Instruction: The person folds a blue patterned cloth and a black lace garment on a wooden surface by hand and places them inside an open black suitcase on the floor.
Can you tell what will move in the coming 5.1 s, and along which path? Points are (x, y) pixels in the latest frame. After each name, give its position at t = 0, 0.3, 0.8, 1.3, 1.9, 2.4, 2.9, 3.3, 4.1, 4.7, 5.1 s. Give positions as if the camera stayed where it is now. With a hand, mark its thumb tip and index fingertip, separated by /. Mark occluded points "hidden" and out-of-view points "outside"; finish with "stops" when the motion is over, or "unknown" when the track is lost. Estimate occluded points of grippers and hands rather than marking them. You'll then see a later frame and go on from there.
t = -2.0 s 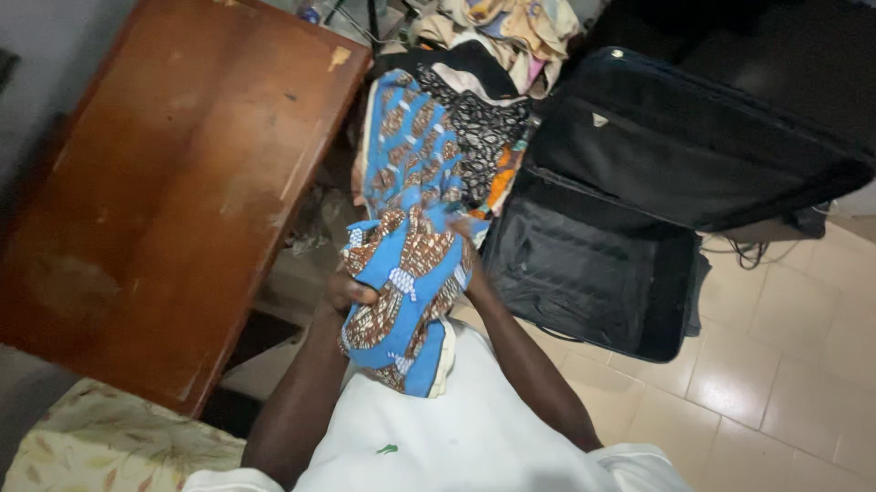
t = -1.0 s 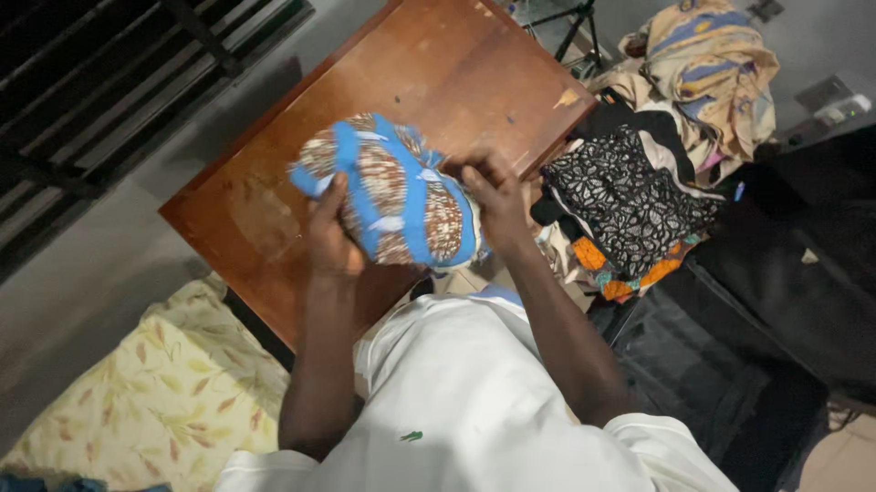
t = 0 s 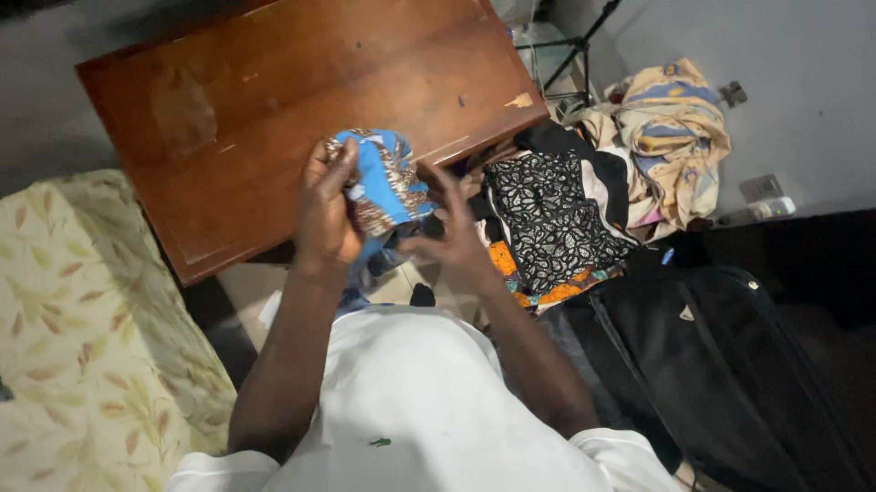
blue patterned cloth: (381, 184) (396, 190) (417, 198) (418, 200) (438, 187) (424, 175) (404, 174) (379, 218) (409, 201) (394, 185) (384, 193)
left hand: (349, 142)/(350, 143) (359, 154)/(347, 152) (362, 162)/(361, 165) (353, 193)/(338, 171) (368, 222)/(342, 183) (328, 205)/(332, 191) (313, 194)/(315, 171) (354, 187)/(360, 174) (347, 206)/(347, 181) (337, 168)/(339, 162) (370, 196)/(361, 168)
right hand: (409, 238)/(429, 172) (455, 200)/(453, 187) (516, 159)/(518, 152) (514, 143)/(527, 139) (539, 80)/(554, 83) (495, 82)/(512, 90) (506, 85)/(512, 100) (358, 201)/(365, 155) (471, 128)/(477, 135) (447, 116)/(463, 98) (409, 176)/(406, 153)

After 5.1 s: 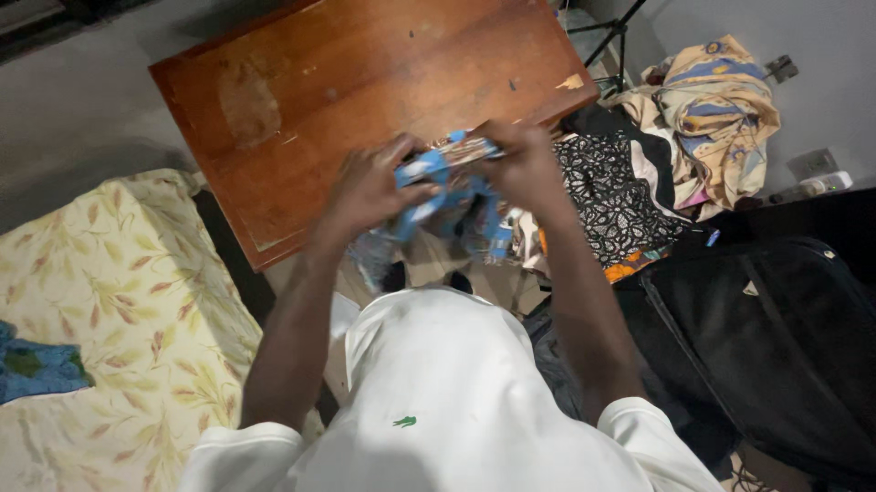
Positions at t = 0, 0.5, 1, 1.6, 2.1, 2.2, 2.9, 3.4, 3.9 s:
blue patterned cloth: (445, 184) (448, 170) (463, 174) (487, 183) (479, 182) (481, 182) (450, 173) (397, 186) (439, 173)
left hand: (432, 187)/(422, 160) (380, 171)/(371, 148) (364, 151)/(357, 135) (420, 219)/(398, 170) (408, 211)/(383, 183) (403, 207)/(375, 186) (295, 141)/(274, 135) (255, 118)/(240, 112) (420, 132)/(408, 109)
right hand: (470, 167)/(468, 144) (515, 129)/(520, 126) (569, 114)/(568, 113) (605, 114)/(606, 124) (576, 126)/(582, 127) (573, 124)/(581, 128) (588, 131)/(595, 140) (537, 115)/(549, 119) (449, 137)/(459, 102)

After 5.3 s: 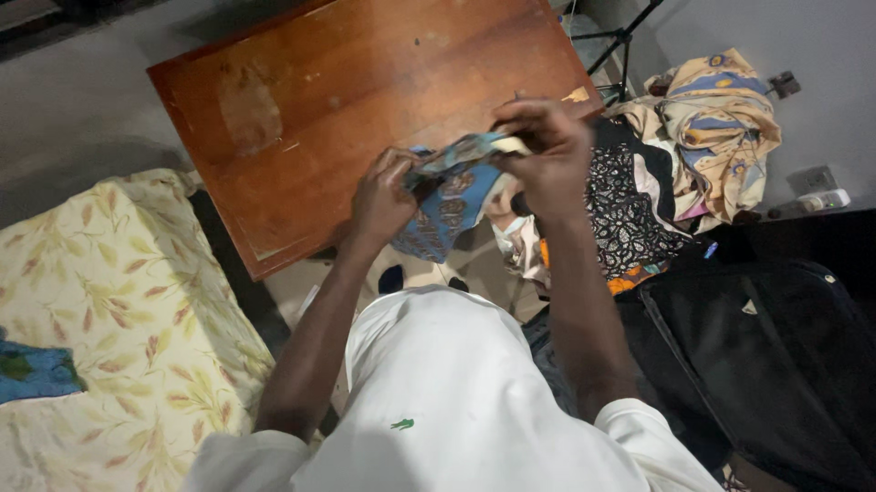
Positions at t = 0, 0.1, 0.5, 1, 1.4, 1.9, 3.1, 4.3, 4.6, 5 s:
blue patterned cloth: (452, 191) (454, 186) (498, 178) (497, 168) (479, 157) (448, 173) (446, 193) (438, 180) (444, 153) (434, 152)
left hand: (420, 188)/(420, 162) (420, 197)/(418, 175) (409, 211)/(406, 187) (336, 194)/(328, 177) (259, 171)/(249, 162) (205, 175)/(192, 190) (239, 255)/(245, 239) (237, 154)/(212, 138) (324, 140)/(315, 134) (432, 158)/(429, 148)
right hand: (486, 158)/(501, 117) (507, 142)/(531, 107) (597, 107)/(633, 87) (688, 90)/(735, 74) (761, 96)/(815, 88) (713, 85)/(745, 82) (710, 60)/(727, 63) (677, 60)/(684, 57) (572, 87)/(574, 82) (457, 166)/(452, 150)

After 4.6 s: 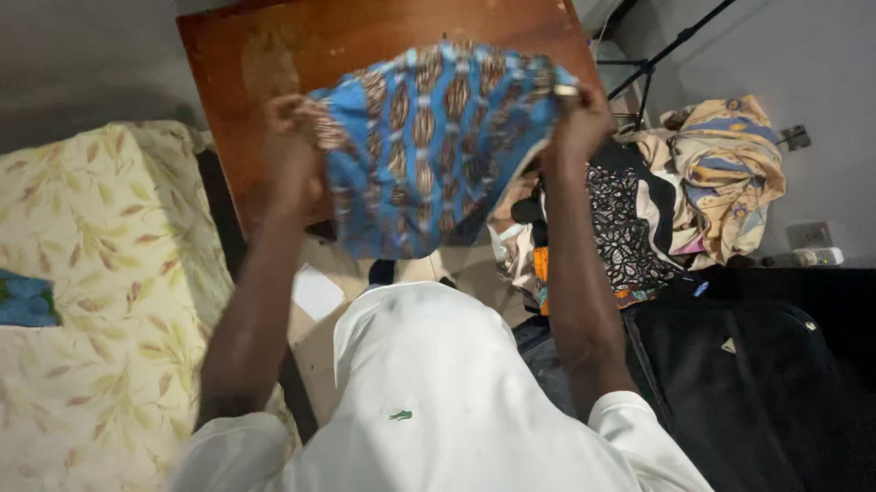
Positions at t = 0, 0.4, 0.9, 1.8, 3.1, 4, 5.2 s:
blue patterned cloth: (431, 144) (417, 136) (415, 161) (440, 189) (374, 12) (335, 12) (349, 20)
left hand: (313, 113)/(305, 107) (415, 142)/(413, 132) (420, 157)/(417, 144) (382, 170)/(372, 148) outside (332, 61)/(310, 32) outside
right hand: (563, 96)/(565, 91) (437, 152)/(434, 136) (434, 192)/(441, 167) (555, 171)/(556, 173) outside (379, 78)/(383, 50) outside

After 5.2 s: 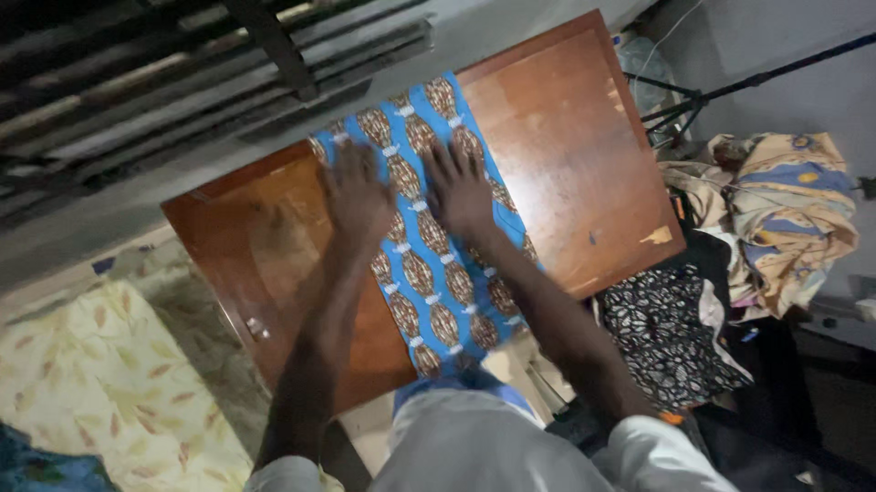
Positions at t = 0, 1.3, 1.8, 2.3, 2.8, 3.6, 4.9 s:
blue patterned cloth: (424, 230) (446, 305) (448, 314) (442, 325) (454, 353) (436, 336) (444, 343)
left hand: (392, 182)/(366, 151) (443, 386)/(413, 364) (423, 375)/(387, 362) (448, 420)/(416, 402) (417, 420)/(412, 401) (405, 429)/(388, 419) (491, 412)/(494, 395)
right hand: (427, 189)/(430, 153) (518, 368)/(518, 334) (518, 335)/(520, 310) (525, 337)/(532, 331) (531, 361)/(538, 339) (500, 391)/(514, 383) (509, 408)/(513, 401)

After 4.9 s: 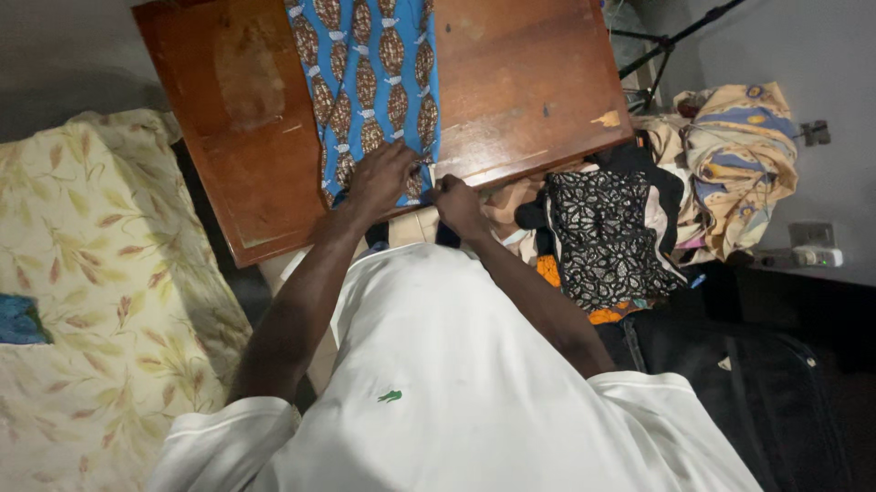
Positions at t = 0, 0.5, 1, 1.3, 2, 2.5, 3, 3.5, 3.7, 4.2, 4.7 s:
blue patterned cloth: (370, 93) (372, 89) (372, 87) (376, 82) (375, 85) (374, 83) (375, 80) (377, 80) (377, 80) (366, 61) (364, 56)
left hand: (409, 166)/(415, 155) (410, 171)/(416, 159) (413, 180)/(420, 163) (386, 171)/(381, 151) (319, 171)/(308, 167) (334, 179)/(332, 142) (348, 169)/(328, 161) (352, 170)/(342, 167) (344, 165)/(335, 164) (315, 145)/(305, 143) (327, 140)/(310, 138)
right hand: (432, 190)/(438, 191) (441, 177)/(440, 166) (435, 158)/(434, 164) (445, 146)/(441, 149) (451, 132)/(452, 137) (448, 133)/(447, 136) (453, 130)/(452, 134) (451, 132)/(449, 136) (450, 137)/(449, 141) (445, 112)/(436, 121) (467, 101)/(460, 113)

